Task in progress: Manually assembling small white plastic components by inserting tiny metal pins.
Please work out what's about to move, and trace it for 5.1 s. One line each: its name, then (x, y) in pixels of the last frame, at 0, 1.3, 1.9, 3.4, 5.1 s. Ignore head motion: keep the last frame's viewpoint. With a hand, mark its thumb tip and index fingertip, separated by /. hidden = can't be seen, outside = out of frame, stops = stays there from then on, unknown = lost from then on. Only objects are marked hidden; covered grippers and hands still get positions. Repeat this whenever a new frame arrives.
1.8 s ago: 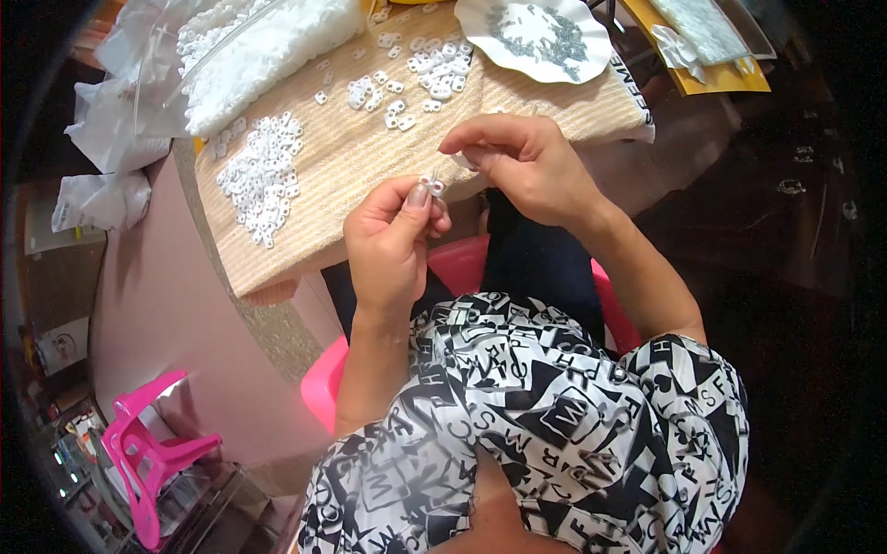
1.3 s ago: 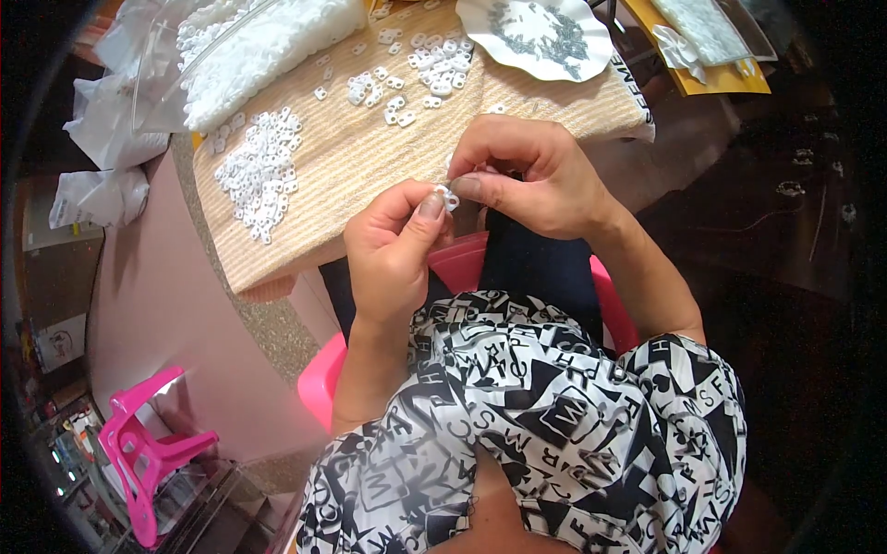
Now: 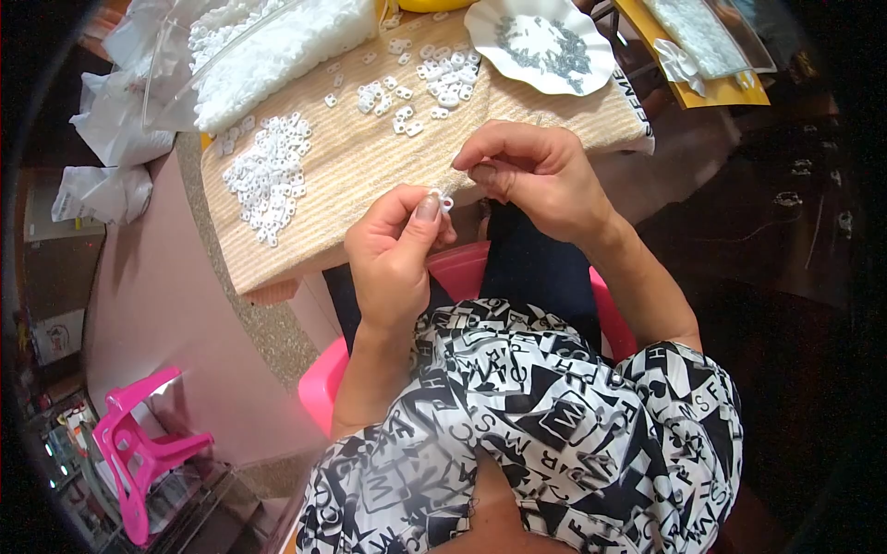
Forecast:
white plastic two-hole base piece: (441, 201) (389, 175) (386, 171) (394, 175) (436, 182)
left hand: (430, 199)/(442, 201) (381, 177)/(392, 175) (380, 174)/(387, 172) (381, 177)/(391, 172) (421, 181)/(432, 175)
right hand: (476, 174)/(465, 163) (540, 23)/(545, 22) (447, 41)/(449, 41) (534, 27)/(525, 17) (508, 105)/(495, 102)

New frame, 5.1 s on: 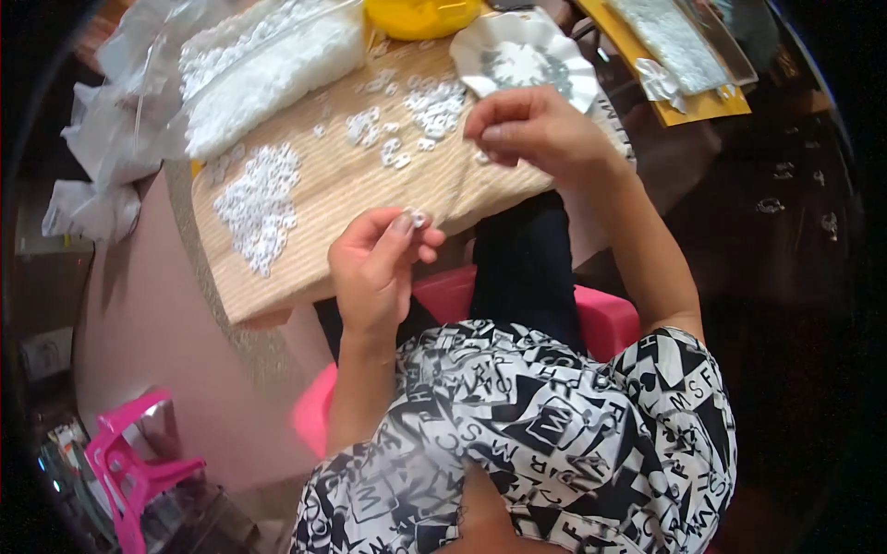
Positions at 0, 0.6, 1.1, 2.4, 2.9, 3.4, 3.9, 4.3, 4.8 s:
white plastic two-hole base piece: (417, 219) (417, 230) (418, 230) (385, 216) (342, 214) (334, 215) (327, 215) (332, 217) (345, 218)
left hand: (403, 218)/(414, 212) (404, 233)/(417, 223) (405, 234)/(418, 225) (375, 220)/(383, 214) (333, 220)/(336, 213) (324, 222)/(327, 214) (322, 224)/(322, 215) (326, 223)/(320, 220) (342, 225)/(327, 217)
right hand: (484, 140)/(471, 138) (428, 204)/(426, 218) (428, 211)/(425, 223) (450, 165)/(438, 156) (415, 142)/(404, 136) (371, 115)/(354, 109) (404, 107)/(394, 104) (427, 97)/(419, 96) (448, 133)/(434, 125)

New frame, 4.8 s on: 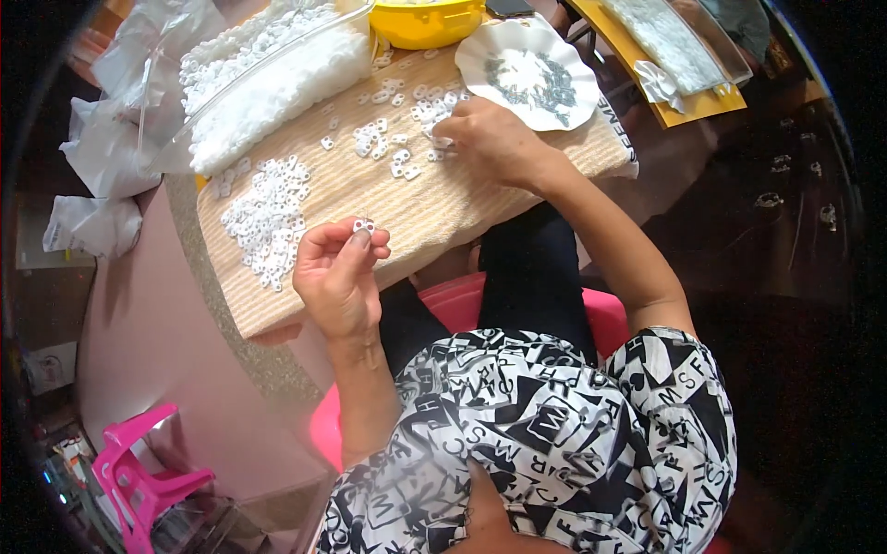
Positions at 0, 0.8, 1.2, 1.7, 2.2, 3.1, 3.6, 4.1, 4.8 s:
white plastic two-hole base piece: (363, 227) (374, 228) (388, 228) (417, 239) (425, 243) (436, 256) (445, 282) (447, 282) (442, 249)
white plastic oval cover piece: hidden hidden (432, 172) (429, 226) (443, 217) (445, 242) (449, 274) (450, 277) (443, 239)
left hand: (360, 234)/(345, 227) (369, 237)/(359, 216) (385, 236)/(376, 215) (409, 247)/(406, 225) (417, 254)/(416, 225) (436, 267)/(424, 230) (450, 295)/(436, 257) (457, 289)/(437, 267) (442, 274)/(427, 230)
right hand: (462, 141)/(448, 132) (460, 133)/(448, 123) (445, 169)/(418, 161) (437, 214)/(422, 224) (459, 215)/(439, 207) (453, 248)/(442, 234) (461, 272)/(455, 260) (460, 277)/(459, 270) (458, 241)/(446, 232)

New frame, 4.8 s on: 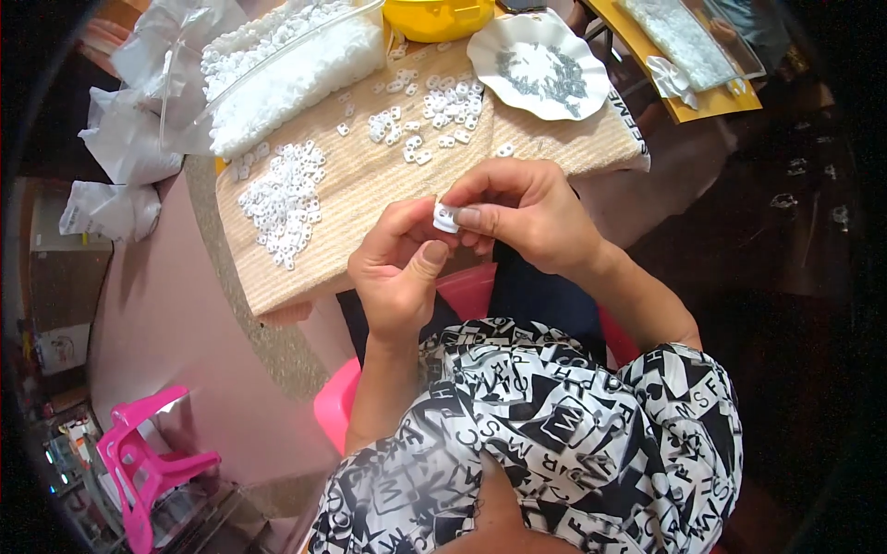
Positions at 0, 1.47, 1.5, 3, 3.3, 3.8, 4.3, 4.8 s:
handful of white plastic pieces: hidden hidden hidden (367, 41) (397, 116) (414, 106) stops
left hand: (444, 247)/(431, 205) (418, 182)/(402, 168) (410, 182)/(395, 170) (388, 174)/(378, 165) (409, 189)/(399, 168) (418, 194)/(413, 184) (417, 189)/(415, 176) (408, 190)/(407, 176)
right hand: (460, 215)/(449, 206) outside outside (350, 56)/(344, 41) (394, 129)/(389, 118) (376, 107)/(368, 94) (376, 84)/(386, 84) (448, 63)/(442, 60)

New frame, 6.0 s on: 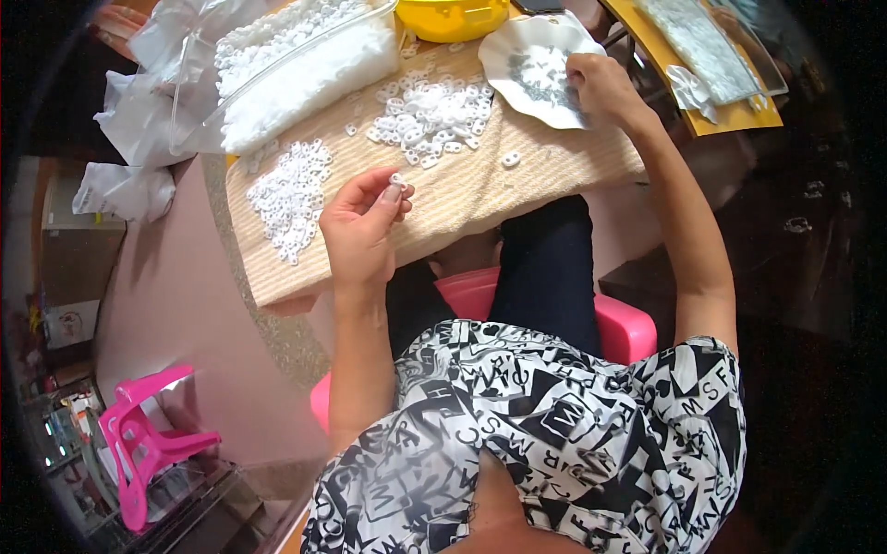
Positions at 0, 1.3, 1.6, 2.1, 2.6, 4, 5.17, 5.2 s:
white plastic two-hole base piece: (398, 181) (431, 223) (434, 226) (436, 236) (382, 200) (424, 231) (438, 241) (437, 243)
white plastic oval cover piece: hidden hidden hidden hidden hidden (452, 207) (441, 229) (439, 231)
left hand: (394, 187)/(394, 171) (425, 231)/(424, 210) (427, 231)/(426, 213) (434, 235)/(430, 228) (379, 210)/(377, 194) (420, 238)/(414, 217) (432, 247)/(428, 223) (429, 248)/(426, 222)
right hand: (578, 75)/(573, 72) (449, 203)/(446, 212) (447, 209)/(447, 215) (438, 227)/(440, 227) (455, 138)/(446, 129) (458, 208)/(450, 203) (454, 232)/(443, 220) (453, 234)/(444, 223)

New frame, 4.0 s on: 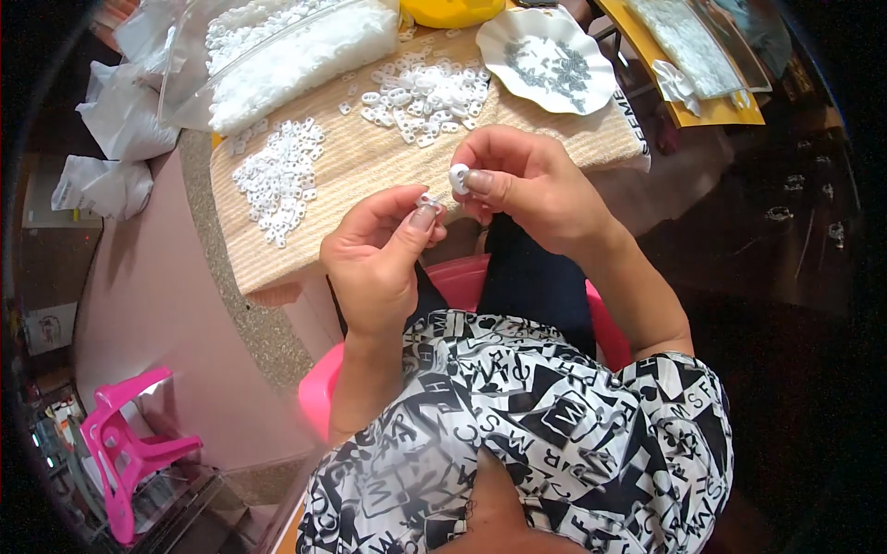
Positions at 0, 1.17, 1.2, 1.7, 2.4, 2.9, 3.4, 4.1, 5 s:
white plastic two-hole base piece: (428, 204) (444, 213) (444, 214) (444, 237) (444, 231) (428, 192) (453, 6) hidden hidden
white plastic oval cover piece: (460, 177) (452, 196) (450, 198) (450, 223) (447, 226) (433, 184) (455, 1) hidden hidden
left hand: (425, 210)/(418, 189) (438, 218)/(434, 194) (436, 218)/(432, 193) (444, 245)/(439, 205) (455, 247)/(441, 225) (396, 209)/(420, 176) (395, 192)/(391, 170) (384, 147)/(384, 133) (399, 141)/(396, 133)
right hand: (467, 177)/(456, 175) (467, 198)/(454, 188) (465, 201)/(454, 191) (464, 224)/(458, 215) (458, 231)/(458, 228) (446, 183)/(436, 178) (469, 6)/outside (551, 59)/(537, 45) (556, 66)/(555, 62)

